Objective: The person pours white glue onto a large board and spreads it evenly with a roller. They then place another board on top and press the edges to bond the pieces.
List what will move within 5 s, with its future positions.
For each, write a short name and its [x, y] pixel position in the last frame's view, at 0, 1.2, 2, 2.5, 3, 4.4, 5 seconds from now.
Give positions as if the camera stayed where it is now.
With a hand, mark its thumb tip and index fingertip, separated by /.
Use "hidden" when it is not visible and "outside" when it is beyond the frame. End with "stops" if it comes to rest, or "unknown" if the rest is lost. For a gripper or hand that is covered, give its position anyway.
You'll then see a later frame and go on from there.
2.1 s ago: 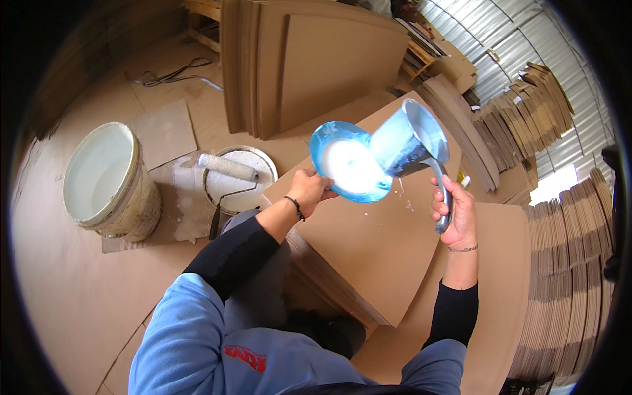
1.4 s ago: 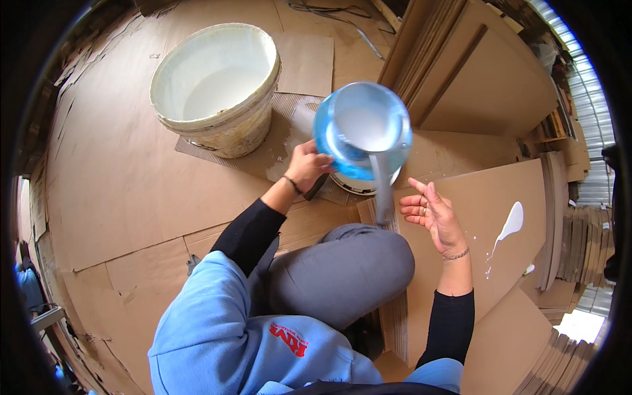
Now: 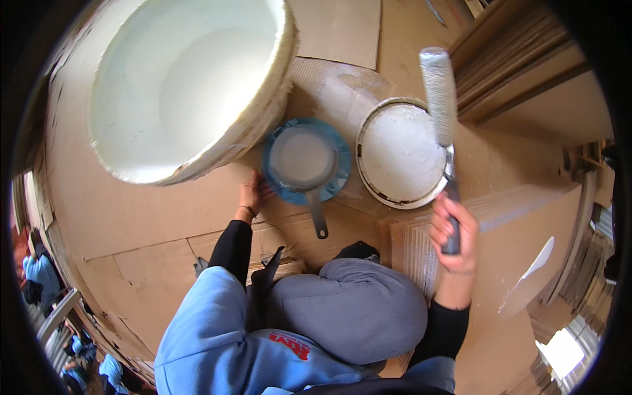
paint roller with black handle: [438, 97] [544, 316] [539, 273] [473, 324] [499, 313] [547, 265] [508, 294]
left hand: [255, 169]/[266, 176] [478, 365]/[492, 343] [476, 380]/[501, 350] [487, 359]/[508, 336] [465, 371]/[490, 347] [465, 370]/[492, 337] [474, 370]/[491, 329]
right hand: [450, 201]/[444, 199] [515, 320]/[512, 322] [507, 285]/[501, 288] [414, 343]/[417, 340] [439, 336]/[453, 333] [516, 277]/[528, 274] [455, 334]/[465, 330]

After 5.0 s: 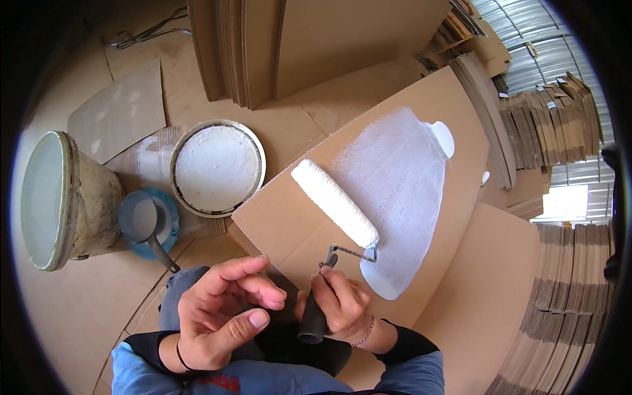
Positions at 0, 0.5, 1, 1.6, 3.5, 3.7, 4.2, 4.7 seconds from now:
paint roller with black handle: [335, 203] [414, 116] [344, 230] [443, 165] [394, 314] [427, 270] [463, 186] [411, 307]
left hand: [265, 317]/[258, 253] [263, 318]/[252, 251] [248, 310]/[238, 247] [266, 317]/[251, 251] [287, 294]/[295, 255] [286, 296]/[287, 254] [308, 290]/[295, 245] [321, 292]/[315, 249]
right hand: [307, 288]/[319, 277] [395, 134]/[403, 126] [325, 321]/[333, 306] [447, 205]/[454, 198] [357, 369]/[375, 367] [394, 318]/[408, 313] [456, 218]/[464, 213] [398, 374]/[410, 370]

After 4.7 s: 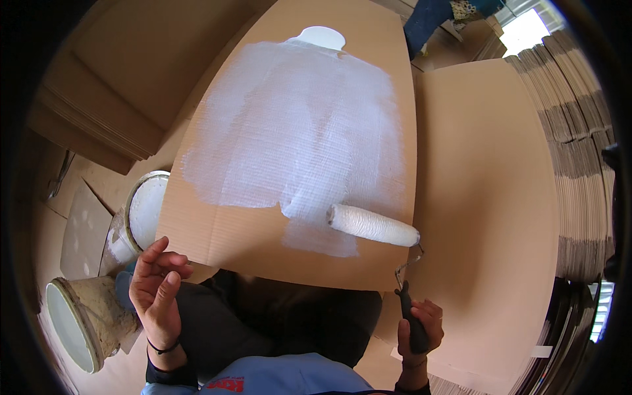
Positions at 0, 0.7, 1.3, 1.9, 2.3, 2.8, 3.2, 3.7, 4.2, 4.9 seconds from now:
paint roller with black handle: [374, 225] [397, 79] [392, 224] [370, 67] [322, 214] [290, 49] [230, 105] [238, 58] [157, 231] [168, 268]
left hand: [172, 274]/[164, 239] [170, 277]/[152, 246] [168, 276]/[154, 242] [179, 288]/[163, 250] [149, 292]/[136, 259] [155, 308]/[142, 271] [145, 314]/[134, 278] [137, 316]/[126, 279] [105, 312]/[90, 287] [115, 318]/[92, 288]
right hand: [406, 314]/[417, 304] [419, 107]/[425, 101] [429, 309]/[437, 299] [376, 90]/[386, 85] [360, 319]/[371, 308] [309, 86]/[315, 73] [240, 178]/[248, 158] [238, 103]/[241, 90] [177, 306]/[184, 300] [205, 338]/[200, 332]

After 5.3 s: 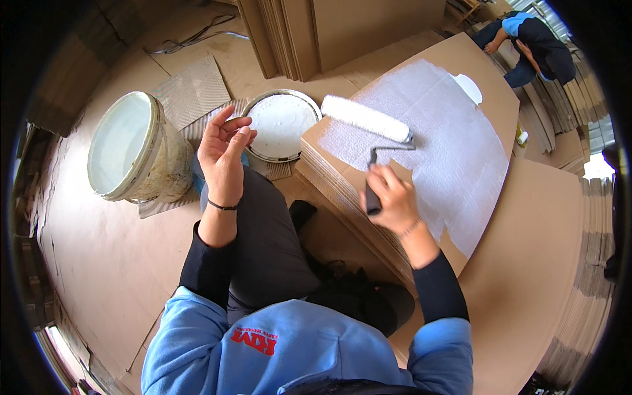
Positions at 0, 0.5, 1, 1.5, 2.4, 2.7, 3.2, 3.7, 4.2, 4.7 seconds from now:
paint roller with black handle: [366, 118] [358, 142] [379, 169] [379, 177] [434, 235] [432, 231] [430, 222] [482, 293] [458, 280] [467, 265]
left hand: [242, 127]/[233, 108] [253, 115]/[246, 100] [242, 119]/[238, 104] [242, 121]/[239, 105] [267, 113]/[264, 98] [276, 110]/[275, 96] [264, 106]/[260, 92] [275, 107]/[270, 93] [281, 106]/[277, 92] [297, 113]/[295, 96]
right hand: [367, 194]/[369, 182] [444, 176]/[449, 172] [475, 185]/[473, 189] [478, 187]/[476, 188] [515, 259]/[514, 263] [507, 276]/[506, 276] [504, 245]/[502, 249] [535, 296]/[532, 302] [497, 324]/[490, 325] [489, 320]/[488, 315]

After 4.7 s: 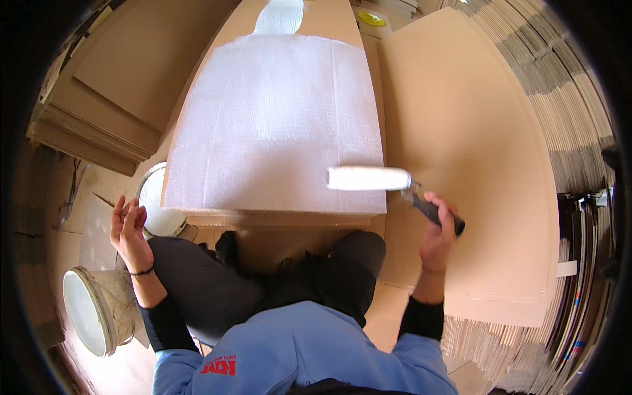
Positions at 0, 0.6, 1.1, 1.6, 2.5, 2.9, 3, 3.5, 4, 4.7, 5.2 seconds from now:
paint roller with black handle: [368, 179] [345, 64] [345, 75] [332, 89] [280, 119] [241, 35] [240, 30] [197, 83] [195, 66] [191, 83] [149, 191]
left hand: [129, 208]/[124, 196] [145, 206]/[138, 193] [152, 201]/[146, 191] [153, 201]/[148, 193] [138, 217]/[136, 206] [139, 211]/[141, 204] [138, 208]/[141, 204] [132, 216]/[136, 212] [131, 230]/[130, 218] [118, 245]/[114, 232] [115, 251]/[110, 239]
right hand: [443, 208]/[440, 203] [376, 92]/[380, 87] [392, 123]/[396, 113] [396, 127]/[397, 116] [338, 179]/[342, 161] [261, 55]/[264, 42] [246, 47]/[252, 35] [215, 123]/[217, 108] [197, 106]/[201, 94] [190, 127]/[191, 114] [168, 242]/[171, 230]

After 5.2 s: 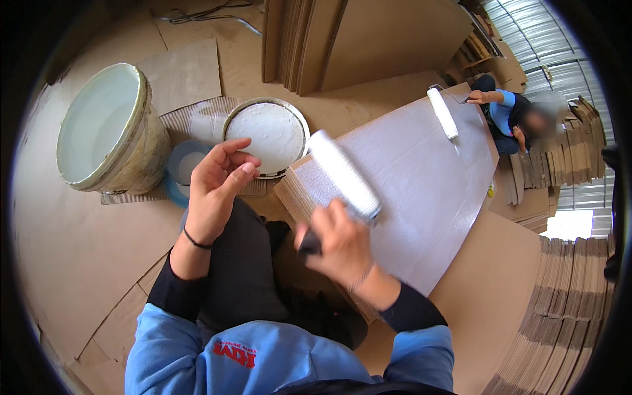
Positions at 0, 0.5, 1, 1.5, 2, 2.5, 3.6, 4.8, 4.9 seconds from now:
paint roller with black handle: [344, 175] [341, 176] [343, 177] [333, 182] [339, 186] [397, 277] [432, 333] [473, 223] [470, 227]
left hand: [250, 165]/[251, 142] [248, 157]/[248, 137] [246, 154]/[246, 134] [249, 154]/[248, 133] [247, 148]/[247, 130] [253, 150]/[255, 132] [258, 135]/[259, 119] [296, 153]/[292, 138] [296, 153]/[292, 138]
right hand: [306, 227]/[323, 225] [293, 243]/[306, 239] [309, 252]/[319, 250] [297, 263]/[304, 263] [416, 216]/[418, 214] [475, 310]/[473, 310] [481, 349]/[478, 351] [470, 254]/[473, 253] [465, 265]/[468, 263]

